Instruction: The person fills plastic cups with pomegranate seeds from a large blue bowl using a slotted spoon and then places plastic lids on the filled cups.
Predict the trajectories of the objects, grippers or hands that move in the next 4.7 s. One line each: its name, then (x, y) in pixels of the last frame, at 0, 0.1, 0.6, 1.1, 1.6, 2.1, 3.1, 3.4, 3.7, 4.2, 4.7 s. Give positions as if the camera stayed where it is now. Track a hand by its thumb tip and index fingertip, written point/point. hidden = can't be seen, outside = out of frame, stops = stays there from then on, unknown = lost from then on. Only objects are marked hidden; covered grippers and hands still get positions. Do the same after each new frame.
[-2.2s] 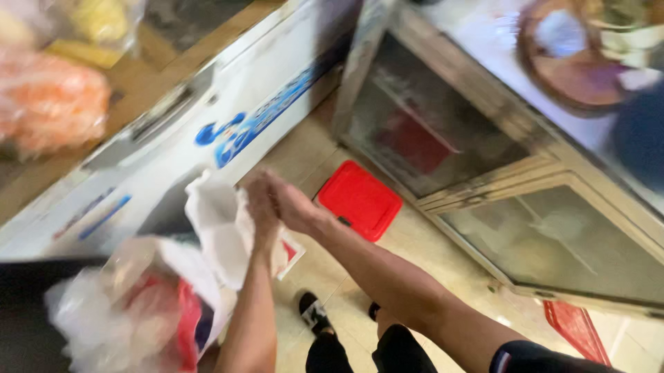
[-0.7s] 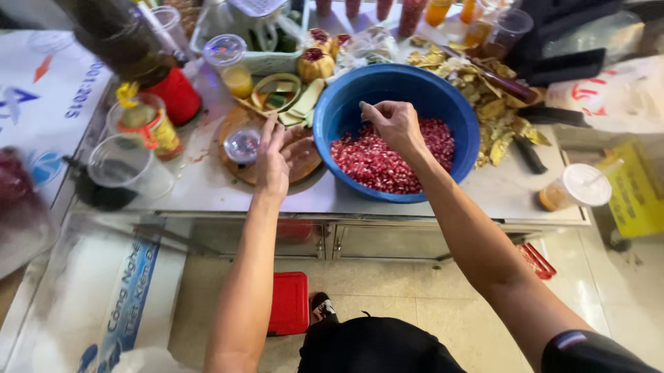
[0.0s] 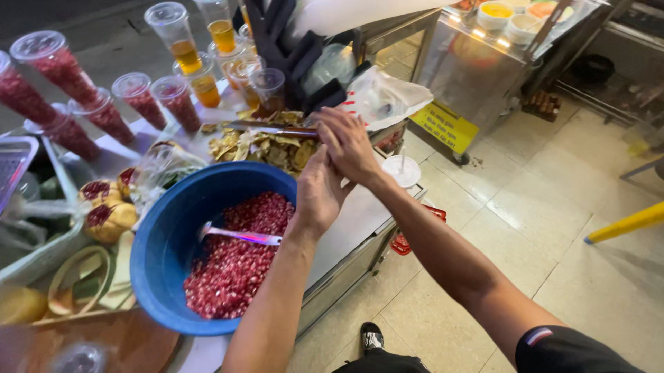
metal slotted spoon: (239, 235) (239, 235) (239, 235) (239, 235) (239, 235) (231, 230) (221, 223) (201, 205) (199, 207) (214, 214) (209, 202)
stack of clear plastic cups: hidden hidden hidden (444, 80) (150, 239) (138, 263) (106, 329) (111, 330) (117, 325) (107, 332) (99, 354)
clear plastic cup: hidden hidden hidden hidden hidden hidden (101, 293) (102, 293) (119, 291) (125, 293) (143, 274)
left hand: (318, 152)/(337, 136) (344, 118)/(342, 96) unknown
right hand: (320, 128)/(314, 114) (369, 79)/(371, 66) unknown

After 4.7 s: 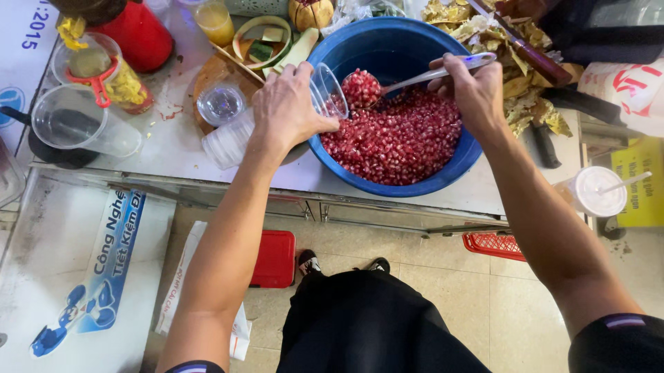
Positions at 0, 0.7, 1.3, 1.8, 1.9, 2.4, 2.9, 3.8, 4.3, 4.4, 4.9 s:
metal slotted spoon: (415, 80) (425, 65) (394, 103) (426, 77) (431, 68) (415, 63) (380, 104) (417, 79) (414, 84) (406, 93) (421, 103)
stack of clear plastic cups: (259, 124) (296, 90) (293, 99) (267, 128) (277, 121) (301, 83) (294, 88) (326, 85) (292, 89) (292, 91) (303, 91)
clear plastic cup: (326, 94) (318, 64) (312, 80) (329, 94) (342, 87) (312, 63) (302, 69) (355, 57) (299, 70) (298, 72) (314, 77)
left hand: (336, 123)/(307, 72) (341, 89)/(294, 42) (334, 102)/(288, 56) (343, 120)/(309, 68) (358, 116)/(322, 64) (340, 85)/(283, 41) (328, 90)/(278, 46) (379, 82)/(333, 34) (322, 88)/(273, 43) (319, 91)/(273, 47) (337, 98)/(290, 48)
right hand: (450, 56)/(434, 64) (454, 63)/(448, 58) (407, 81)/(399, 93) (466, 48)/(447, 60) (472, 43)/(451, 51) (443, 69)/(440, 59) (399, 102)/(393, 98) (450, 77)/(440, 80) (422, 93)/(420, 84) (421, 99)/(419, 92) (438, 84)/(425, 95)

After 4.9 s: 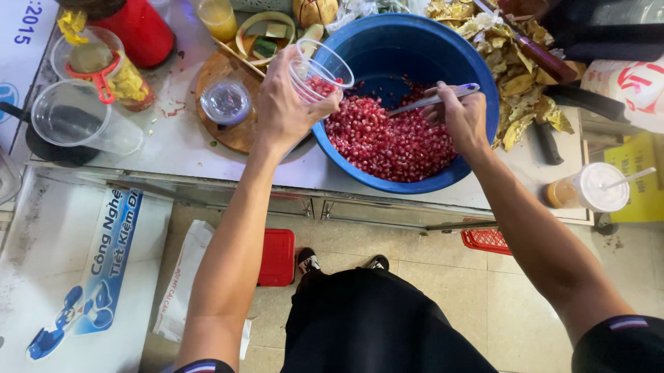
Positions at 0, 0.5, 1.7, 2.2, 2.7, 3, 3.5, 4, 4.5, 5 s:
metal slotted spoon: (425, 102) (501, 38) (391, 97) (418, 44) (349, 63) (347, 122) (258, 173) (258, 173) (258, 173) (318, 127)
stack of clear plastic cups: (309, 88) (311, 98) (286, 104) (289, 110) (258, 115) (248, 115) (246, 120) (179, 166) (181, 167) (271, 137)
clear plastic cup: (321, 75) (368, 68) (291, 68) (298, 90) (247, 87) (244, 95) (245, 103) (165, 32) (200, 40) (195, 34)
left hand: (343, 95)/(296, 45) (385, 99)/(350, 38) (316, 91)/(274, 36) (321, 110)/(279, 57) (276, 111)/(234, 59) (268, 117)/(220, 66) (277, 127)/(218, 74) (198, 147)/(145, 117) (201, 157)/(163, 121) (294, 145)/(275, 92)
right hand: (442, 83)/(428, 94) (548, 10)/(518, 18) (407, 86)/(406, 85) (476, 25)/(455, 28) (399, 76)/(395, 60) (354, 154)/(364, 130) (262, 138)/(272, 53) (158, 24)/outside (202, 37)/outside (366, 141)/(353, 136)

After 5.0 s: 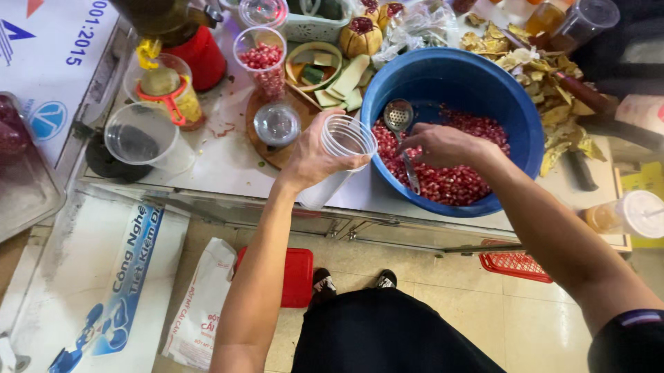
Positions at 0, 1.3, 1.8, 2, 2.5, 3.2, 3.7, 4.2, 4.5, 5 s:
metal slotted spoon: (404, 145) (505, 57) (206, 16) outside (476, 83) (533, 121) outside (603, 91) (576, 126) (582, 115)
stack of clear plastic cups: (340, 153) (321, 147) (273, 143) (284, 142) (356, 148) (361, 154) (395, 112) (395, 126) (390, 128) (388, 130)
left hand: (367, 161)/(344, 112) (349, 140)/(316, 102) (295, 126)/(256, 96) (307, 127)/(276, 95) (382, 146)/(366, 106) (401, 151)/(368, 108) (450, 113)/(407, 58) (432, 134)/(385, 77) (422, 144)/(384, 88) (422, 144)/(387, 89)
right hand: (413, 159)/(399, 154) (468, 23)/(454, 36) (291, 27)/(284, 17) (314, 35)/(307, 15) (478, 96)/(476, 91) (481, 104)/(464, 116) (521, 110)/(507, 100) (493, 112)/(492, 99) (477, 133)/(473, 130) (508, 100)/(488, 111)

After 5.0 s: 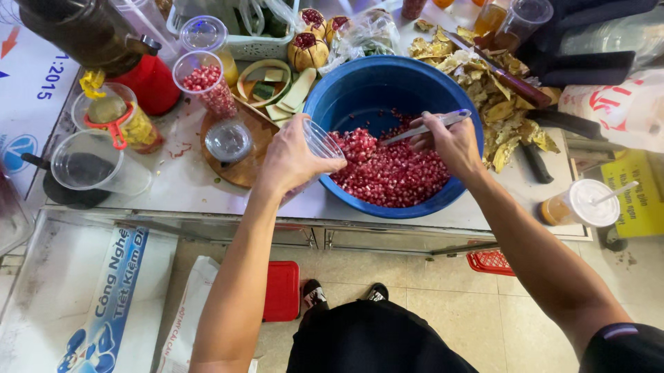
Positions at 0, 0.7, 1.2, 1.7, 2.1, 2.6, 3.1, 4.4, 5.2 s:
metal slotted spoon: (417, 131) (415, 95) (438, 127) (434, 137) (441, 121) (405, 109) (381, 127) (449, 56) (404, 127)
stack of clear plastic cups: (309, 153) (318, 127) (325, 140) (323, 148) (314, 156) (335, 112) (276, 130) (353, 89) (338, 105)
left hand: (342, 163)/(305, 115) (354, 129)/(306, 75) (357, 156)/(318, 106) (354, 156)/(317, 107) (363, 164)/(331, 119) (374, 121)/(329, 73) (305, 140)/(256, 87) (389, 105)/(334, 41) (370, 128)/(323, 62)
right hand: (425, 113)/(412, 124) (431, 115)/(425, 98) (438, 139)/(434, 128) (434, 121)/(425, 131) (464, 97)/(448, 110) (422, 128)/(417, 114) (388, 130)/(388, 124) (480, 87)/(474, 67) (429, 131)/(429, 123)

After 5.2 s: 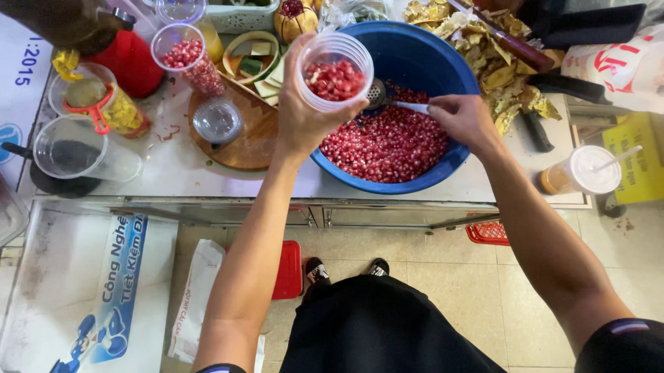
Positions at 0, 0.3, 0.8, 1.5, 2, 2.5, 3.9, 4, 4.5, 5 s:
metal slotted spoon: (405, 105) (436, 126) (436, 126) (389, 106) (365, 90) (387, 99) (467, 67) (484, 48) (470, 41) (340, 151)
stack of clear plastic cups: (333, 83) (381, 98) (390, 104) (252, 100) (277, 131) (286, 127) (355, 73) (356, 77) (354, 77) (219, 135)
left hand: (368, 108)/(315, 34) (410, 128)/(371, 53) (416, 136)/(378, 59) (282, 106)/(222, 52) (303, 138)/(260, 85) (321, 134)/(280, 81) (391, 89)/(337, 26) (390, 89)/(336, 31) (389, 89)/(330, 29) (257, 140)/(183, 92)
right hand: (432, 108)/(432, 100) (398, 90)/(399, 76) (481, 59)/(486, 51) (411, 113)/(420, 111) (377, 102)/(377, 91) (417, 81)/(406, 87) (502, 64)/(487, 64) (523, 48)/(507, 44) (487, 72)/(483, 53) (361, 165)/(365, 144)

